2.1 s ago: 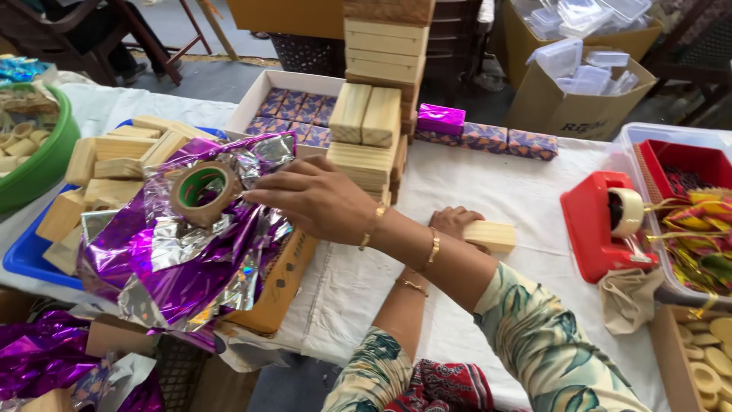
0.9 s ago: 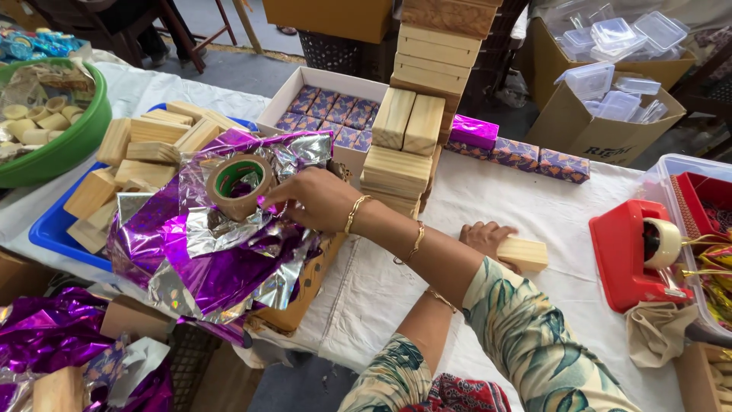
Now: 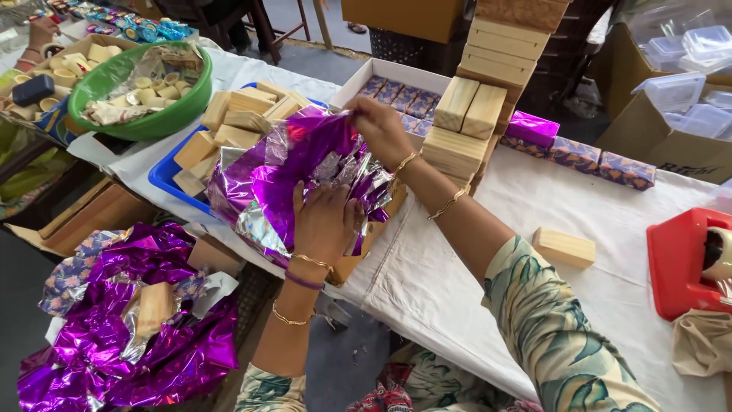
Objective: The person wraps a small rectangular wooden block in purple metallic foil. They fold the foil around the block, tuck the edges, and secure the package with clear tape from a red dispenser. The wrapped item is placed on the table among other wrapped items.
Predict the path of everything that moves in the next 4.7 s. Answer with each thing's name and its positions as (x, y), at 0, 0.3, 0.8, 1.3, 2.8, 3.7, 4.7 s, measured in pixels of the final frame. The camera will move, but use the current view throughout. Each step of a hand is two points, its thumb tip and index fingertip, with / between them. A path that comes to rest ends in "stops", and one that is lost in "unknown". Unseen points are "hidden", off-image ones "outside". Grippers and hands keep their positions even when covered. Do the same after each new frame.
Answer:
small wooden block: (564, 248) (564, 248) (564, 248) (564, 248) (556, 293) (568, 284) (559, 255)
purple and silver foil sheet: (311, 154) (389, 118) (544, 267) (514, 244) (531, 254) (547, 248) (556, 241)
left hand: (354, 201)/(348, 190) (353, 201)/(346, 187) (540, 264)/(492, 192) (486, 232)/(471, 200) (569, 247)/(592, 222) (531, 286)/(539, 222) (539, 272)/(544, 235)
right hand: (356, 123)/(344, 114) (437, 55)/(433, 51) (542, 214)/(545, 203) (566, 244)/(572, 224) (556, 319)/(557, 274) (578, 306)/(591, 281) (574, 280)/(589, 233)

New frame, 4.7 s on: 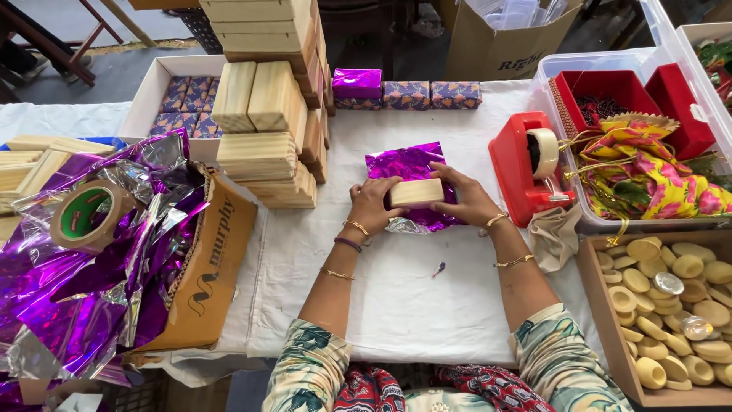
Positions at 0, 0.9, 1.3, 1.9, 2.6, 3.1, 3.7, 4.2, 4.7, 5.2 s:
small wooden block: (416, 193) (374, 156) (419, 210) (381, 167) (392, 180) (378, 170) (396, 179) (402, 179) (418, 199) (420, 204)
purple and silver foil sheet: (409, 181) (432, 227) (418, 183) (383, 178) (389, 157) (390, 168) (411, 175) (415, 178) (423, 180) (422, 192)
left hand: (408, 216)/(400, 178) (377, 176)/(358, 159) (405, 221)/(405, 189) (379, 173)/(367, 167) (390, 181)/(370, 172) (358, 166)/(366, 175) (380, 173)/(375, 181) (395, 187)/(380, 171) (415, 214)/(408, 180) (409, 204)/(403, 180)
right hand: (434, 212)/(431, 163) (439, 181)/(438, 179) (423, 162)/(415, 135) (424, 179)/(435, 173) (415, 148)/(427, 137) (406, 157)/(408, 164) (443, 184)/(441, 156) (446, 201)/(454, 159) (450, 208)/(461, 149) (436, 219)/(432, 184)

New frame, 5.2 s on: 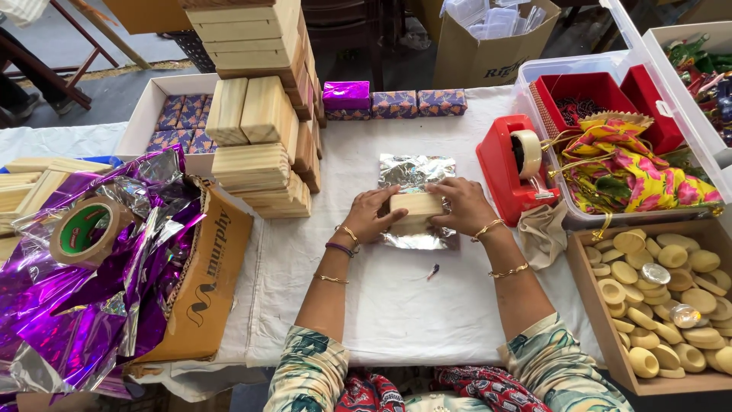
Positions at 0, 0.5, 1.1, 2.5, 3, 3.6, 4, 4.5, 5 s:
left hand: (405, 209)/(398, 186) (392, 205)/(386, 173) (388, 196)/(381, 196) (399, 197)/(403, 185) (414, 225)/(406, 191) (418, 232)/(403, 181) (414, 224)/(403, 189) stops
right hand: (432, 222)/(426, 188) (428, 211)/(426, 182) (435, 195)/(437, 192) (426, 194)/(428, 195) (422, 198)/(426, 184) (420, 229)/(414, 200) (422, 230)/(417, 197) (551, 194)/(558, 182) (541, 186)/(548, 185)

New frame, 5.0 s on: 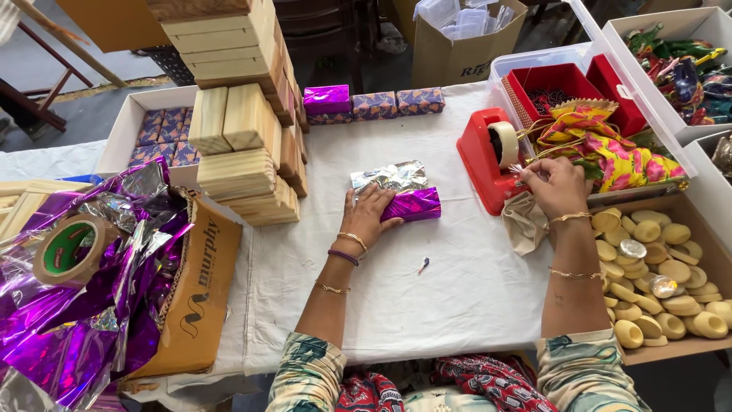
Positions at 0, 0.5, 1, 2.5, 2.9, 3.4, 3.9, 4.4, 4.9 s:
piece of clear tape: (517, 171) (538, 170) (523, 163) (521, 186) (523, 192) (423, 196) (402, 187) stops
right hand: (522, 175)/(529, 173) (545, 176)/(553, 168) (531, 166)/(522, 155) (526, 195)/(521, 191) (526, 201)/(521, 197) (428, 194)/(428, 190) (404, 186)/(401, 184) (409, 185)/(407, 179) (410, 197)/(400, 178)

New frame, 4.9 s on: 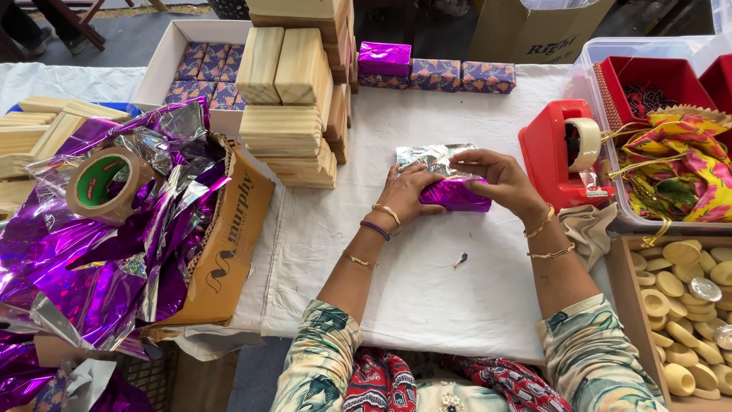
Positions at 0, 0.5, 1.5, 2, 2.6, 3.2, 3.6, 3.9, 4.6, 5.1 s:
piece of clear tape: (452, 167) (454, 169) (446, 181) (448, 174) (448, 179) (446, 180) (447, 182) (446, 179) (449, 171) (458, 173)
left hand: (444, 213)/(443, 180) (445, 214)/(444, 180) (445, 214)/(443, 180) (445, 214)/(444, 178) (444, 214)/(443, 180) (443, 193)/(443, 169) (445, 187)/(446, 182) (442, 179)/(444, 178) (449, 178)/(444, 167) (435, 183)/(431, 178)
right hand: (463, 184)/(455, 161) (461, 173)/(457, 164) (452, 186)/(448, 181) (458, 179)/(449, 171) (456, 184)/(448, 161) (449, 188)/(453, 149) (447, 193)/(452, 146) (447, 193)/(452, 151) (456, 175)/(453, 172) (469, 169)/(466, 169)

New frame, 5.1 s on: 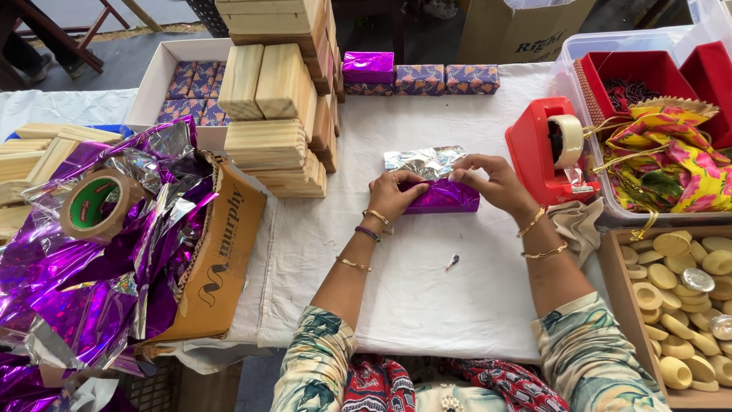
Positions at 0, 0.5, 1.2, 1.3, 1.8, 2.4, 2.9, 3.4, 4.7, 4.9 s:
piece of clear tape: (448, 176) (427, 180) (426, 180) (425, 180) (430, 181) (429, 182) hidden hidden hidden hidden
left hand: (427, 186)/(423, 182) (427, 184)/(423, 180) (428, 186)/(422, 180) (429, 186)/(422, 178) (429, 185)/(422, 180) (429, 185)/(420, 179) (420, 174)/(419, 176) (417, 221)/(412, 180) (418, 190)/(414, 158) (411, 176)/(401, 146)
right hand: (458, 171)/(455, 171) (433, 185)/(436, 183) (434, 186)/(435, 182) (434, 189)/(435, 184) (438, 185)/(439, 181) (436, 193)/(437, 185) (439, 200)/(443, 177) (446, 173)/(453, 140) (450, 216)/(474, 136) (451, 204)/(483, 127)

